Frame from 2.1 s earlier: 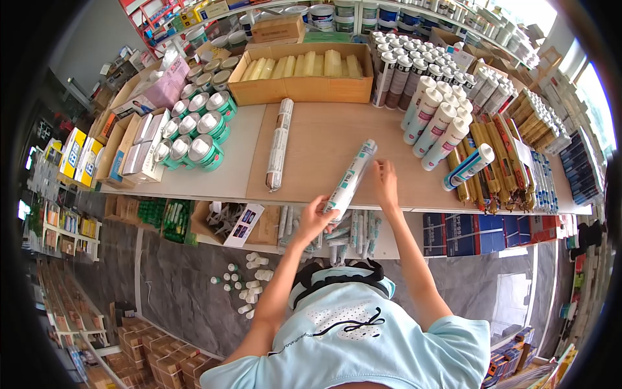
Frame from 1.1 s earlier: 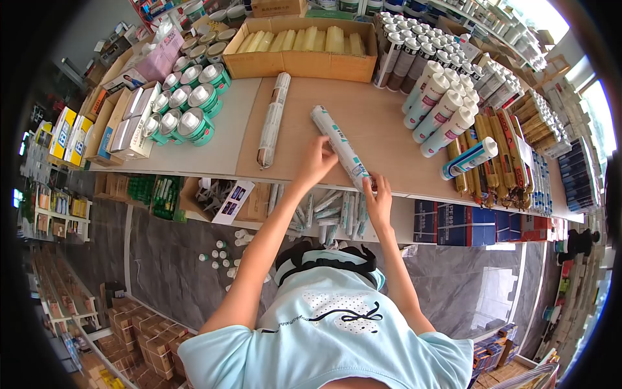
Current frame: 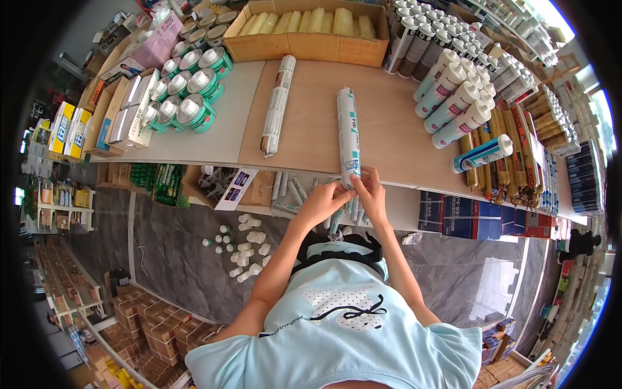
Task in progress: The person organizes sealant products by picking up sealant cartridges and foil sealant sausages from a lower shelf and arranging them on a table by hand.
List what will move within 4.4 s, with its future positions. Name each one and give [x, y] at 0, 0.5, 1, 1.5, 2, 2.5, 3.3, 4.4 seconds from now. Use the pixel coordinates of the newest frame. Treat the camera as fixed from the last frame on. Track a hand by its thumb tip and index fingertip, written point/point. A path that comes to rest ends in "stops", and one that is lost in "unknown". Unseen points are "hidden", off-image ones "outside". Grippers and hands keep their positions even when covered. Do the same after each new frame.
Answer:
white and teal foil sealant sausage: [349, 136] [340, 137] [335, 139] [318, 119] [299, 101] stops
left hand: [354, 196]/[342, 198] [340, 193]/[327, 193] [326, 188]/[335, 198] [312, 163]/[327, 168] [297, 142]/[311, 145] [292, 138]/[303, 137] [321, 171]/[319, 155] [356, 254]/[359, 250]
right hand: [352, 177]/[359, 170] [334, 180]/[346, 174] [336, 136]/[345, 137] [313, 116]/[329, 112] [292, 99]/[309, 94] [291, 95]/[308, 91] [314, 136]/[315, 125] [361, 260]/[367, 250]

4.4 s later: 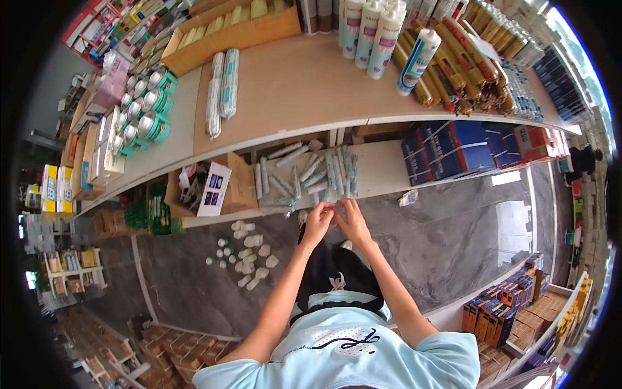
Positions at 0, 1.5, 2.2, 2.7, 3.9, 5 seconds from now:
white and teal foil sealant sausage: hidden [327, 201] [327, 201] [326, 201] [348, 207] [369, 212]
left hand: [331, 210]/[334, 206] [328, 224]/[328, 225] [325, 211]/[323, 217] [327, 213]/[326, 213] [335, 231]/[335, 229] [306, 249]/[314, 229]
right hand: [337, 214]/[340, 202] [341, 228]/[341, 226] [332, 224]/[334, 222] [335, 216]/[338, 216] [347, 200]/[351, 204] [389, 217]/[402, 188]

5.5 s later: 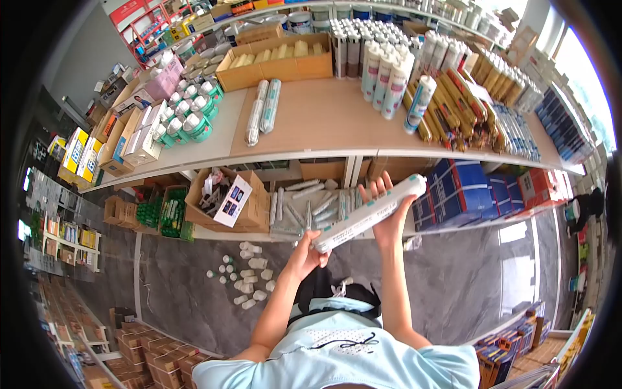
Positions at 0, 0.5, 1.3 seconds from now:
white and teal foil sealant sausage: [370, 214] [342, 168] [309, 125]
left hand: [313, 229]/[332, 238] [313, 199]/[303, 167] [286, 151]/[285, 144]
right hand: [421, 196]/[383, 172] [382, 141]/[361, 145] [328, 100]/[321, 105]

